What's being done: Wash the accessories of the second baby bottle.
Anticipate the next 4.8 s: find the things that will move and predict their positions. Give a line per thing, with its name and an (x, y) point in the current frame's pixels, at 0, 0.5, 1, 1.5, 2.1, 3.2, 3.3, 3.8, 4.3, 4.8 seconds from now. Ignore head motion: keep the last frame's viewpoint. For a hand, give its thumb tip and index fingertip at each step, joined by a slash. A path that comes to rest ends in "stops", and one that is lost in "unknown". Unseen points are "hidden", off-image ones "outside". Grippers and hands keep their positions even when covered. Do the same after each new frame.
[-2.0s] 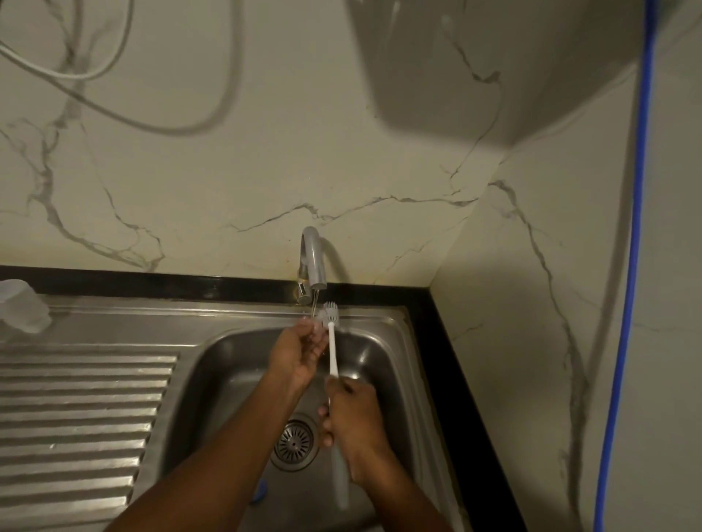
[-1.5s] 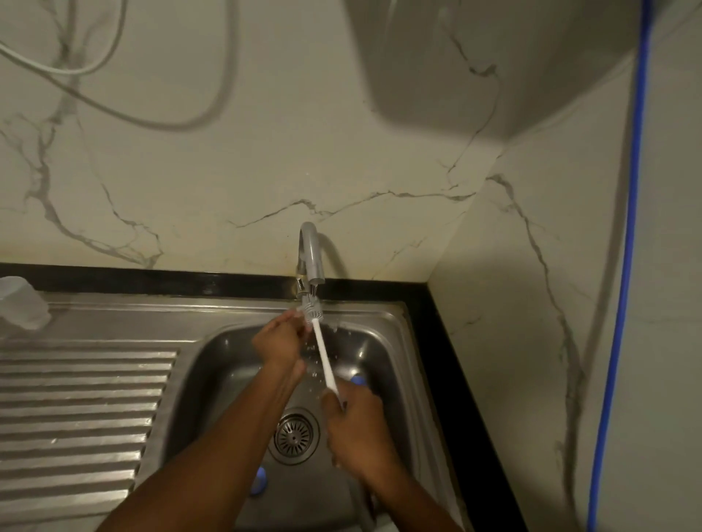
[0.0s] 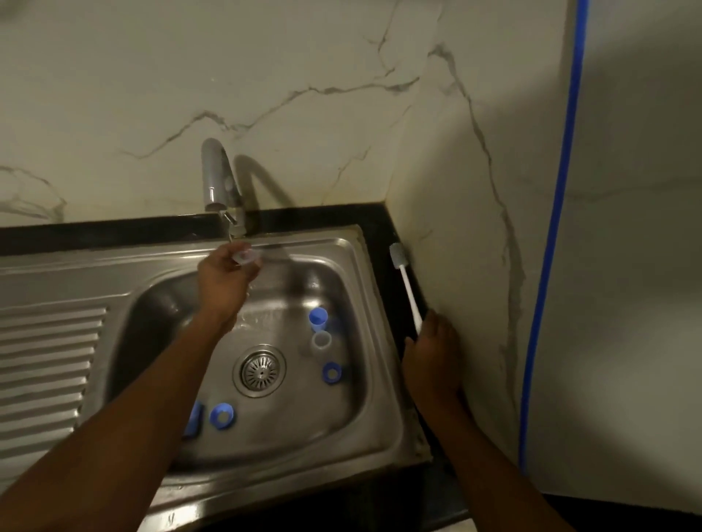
clear bottle nipple: (247, 257) (242, 258) (233, 270) (175, 223) (169, 255) outside outside outside stops
periwinkle bottle screw ring: (223, 416) (223, 416) (223, 416) (223, 416) (223, 416) (223, 416) (223, 416) (223, 416) (223, 416) (238, 362)
left hand: (258, 262)/(250, 244) (233, 244)/(242, 252) (214, 257)/(238, 270) (170, 248)/(161, 208) (167, 307)/(169, 269) outside outside outside (150, 371)/(162, 362) (185, 407)/(190, 399)
right hand: (406, 352)/(427, 327) (288, 318)/(296, 301) (230, 271)/(229, 275) (164, 240)/(141, 218) (157, 288)/(167, 274) outside outside outside (217, 365)/(212, 352) (231, 374)/(235, 363)

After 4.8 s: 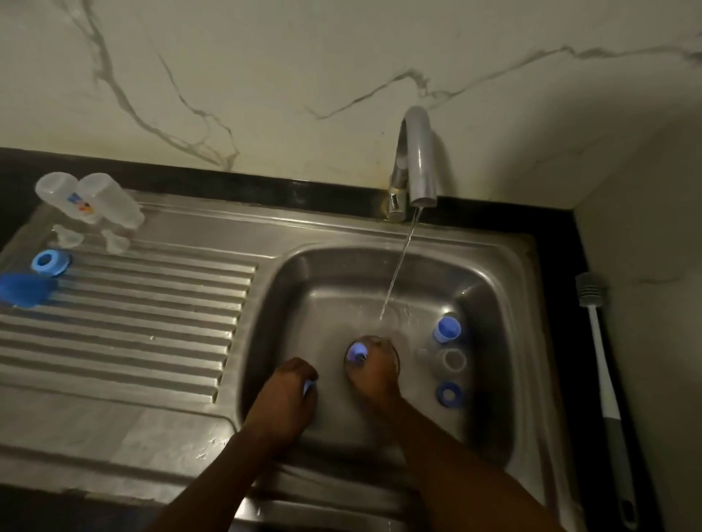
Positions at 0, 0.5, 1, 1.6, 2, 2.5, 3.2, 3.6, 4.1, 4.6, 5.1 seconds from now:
white and grey bottle brush: (608, 395) (608, 395) (608, 395) (608, 395) (619, 403) (490, 394) (446, 398) (465, 393) (466, 397) (460, 392) (452, 383)
periwinkle bottle screw ring: (358, 352) (392, 290) (389, 265) (404, 287) (393, 279) (395, 270) (388, 260) (411, 252) (408, 257) (403, 259) (391, 249)
left hand: (310, 390)/(315, 383) (352, 355)/(358, 352) (387, 284)/(386, 252) (401, 284)/(408, 285) (389, 269)/(399, 272) (398, 253)/(415, 261) (408, 246)/(409, 249) (408, 235)/(421, 247) (412, 247)/(415, 251) (402, 249)/(411, 252) (386, 237)/(408, 247)
right hand: (350, 364)/(354, 352) (378, 304)/(383, 284) (384, 252)/(374, 267) (511, 339)/(508, 316) (613, 392)/(615, 367) (484, 373)/(457, 345) (434, 367)/(415, 342) (456, 360)/(435, 340) (455, 359)/(432, 334) (447, 357)/(426, 336) (444, 345)/(423, 328)

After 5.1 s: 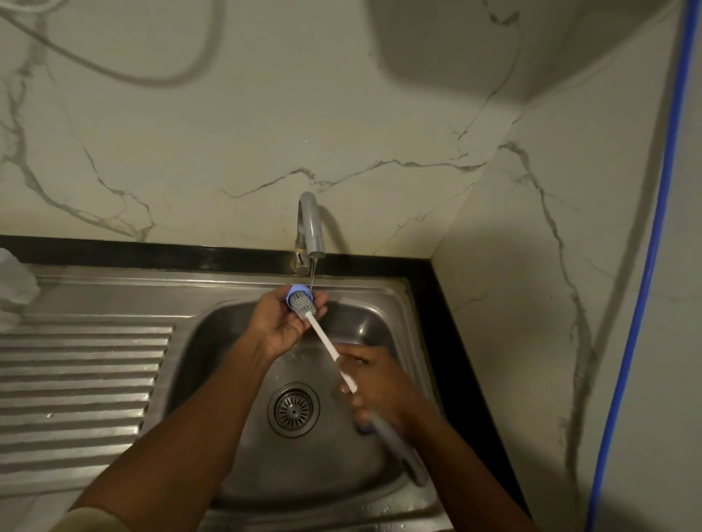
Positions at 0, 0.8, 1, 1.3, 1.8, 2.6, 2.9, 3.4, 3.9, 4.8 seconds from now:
white and grey bottle brush: (352, 386) (361, 383) (355, 384) (363, 385) (354, 387) (366, 396) (347, 416) (338, 409) (336, 395) (343, 385)
periwinkle bottle screw ring: (299, 295) (310, 300) (309, 297) (309, 295) (302, 294) (301, 307) (302, 319) (300, 316) (304, 315) (297, 293)
left hand: (294, 286)/(313, 292) (310, 292)/(318, 294) (319, 286)/(319, 290) (305, 277)/(320, 287) (312, 275)/(321, 280) (305, 293)/(312, 303) (304, 307)/(306, 304) (299, 301)/(309, 299) (305, 297)/(316, 298) (302, 283)/(309, 283)
right hand: (342, 357)/(327, 349) (354, 365)/(341, 357) (345, 372)/(332, 345) (350, 362)/(334, 351) (342, 360)/(329, 344) (364, 395)/(342, 352) (336, 403)/(324, 382) (332, 387)/(317, 360) (330, 364)/(318, 343) (337, 362)/(331, 330)

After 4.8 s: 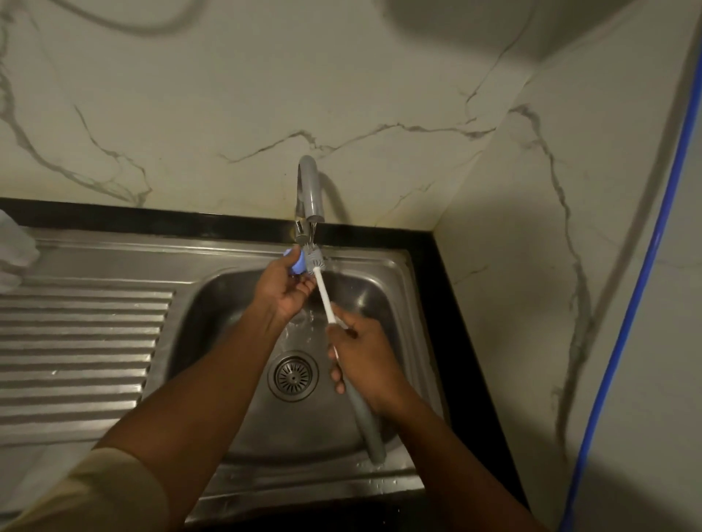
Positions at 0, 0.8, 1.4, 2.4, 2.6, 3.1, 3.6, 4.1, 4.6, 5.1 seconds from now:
white and grey bottle brush: (339, 348) (332, 355) (341, 350) (341, 337) (337, 353) (343, 337) (337, 359) (337, 330) (336, 350) (426, 351)
periwinkle bottle screw ring: (296, 261) (292, 265) (301, 265) (301, 264) (296, 271) (310, 274) (301, 265) (311, 267) (296, 264) (316, 262)
left hand: (301, 251)/(308, 251) (299, 257)/(305, 259) (303, 254)/(311, 260) (297, 259)/(306, 256) (298, 260)/(307, 260) (311, 263)/(319, 260) (300, 262)/(302, 256) (311, 264)/(311, 257) (301, 258)/(303, 252) (310, 254)/(313, 252)
right hand: (334, 326)/(329, 296) (324, 333)/(317, 306) (335, 329)/(328, 300) (335, 314)/(328, 286) (332, 330)/(325, 301) (337, 315)/(332, 286) (328, 337)/(321, 309) (326, 309)/(322, 282) (328, 332)/(321, 302) (412, 348)/(403, 339)

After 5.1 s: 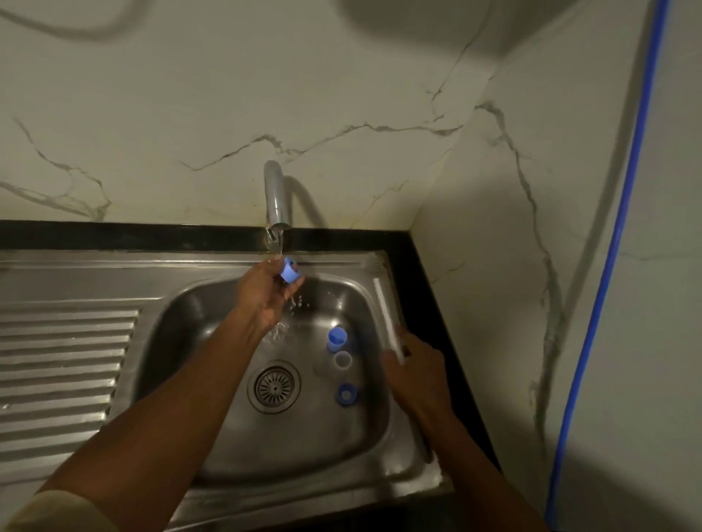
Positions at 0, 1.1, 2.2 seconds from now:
white and grey bottle brush: (400, 356) (445, 369) (441, 365)
left hand: (281, 262)/(285, 259) (302, 265)/(300, 252) (267, 291)/(280, 270)
right hand: (390, 353)/(380, 345) (412, 382)/(420, 350) (275, 279)/(277, 273)

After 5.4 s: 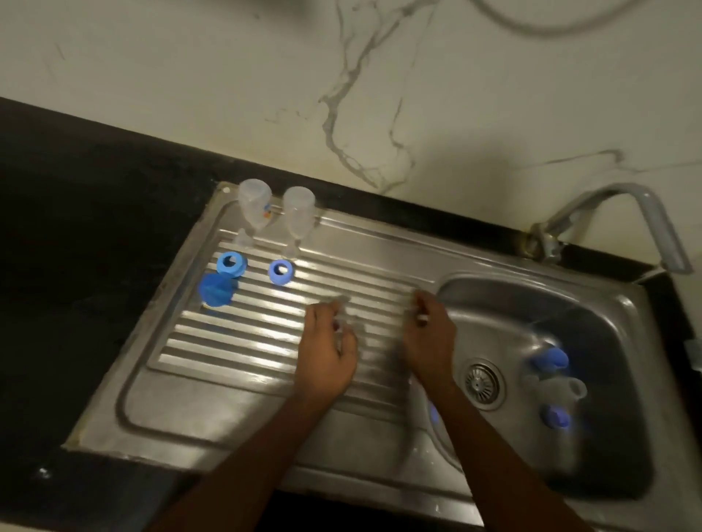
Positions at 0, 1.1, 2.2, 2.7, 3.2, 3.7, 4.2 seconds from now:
blue bottle cap: (433, 414) (571, 329) (629, 303) (623, 327) (640, 321) (635, 316) (646, 314)
left hand: (346, 329)/(344, 306) (549, 376)/(551, 357) (606, 305)/(591, 287) (589, 308)/(588, 309) (605, 292)/(593, 294) (586, 286)/(597, 291) (598, 278)/(604, 286)
right hand: (413, 312)/(414, 293) (536, 336)/(541, 318) (607, 358)/(599, 370) outside outside outside (700, 411)/(674, 387)

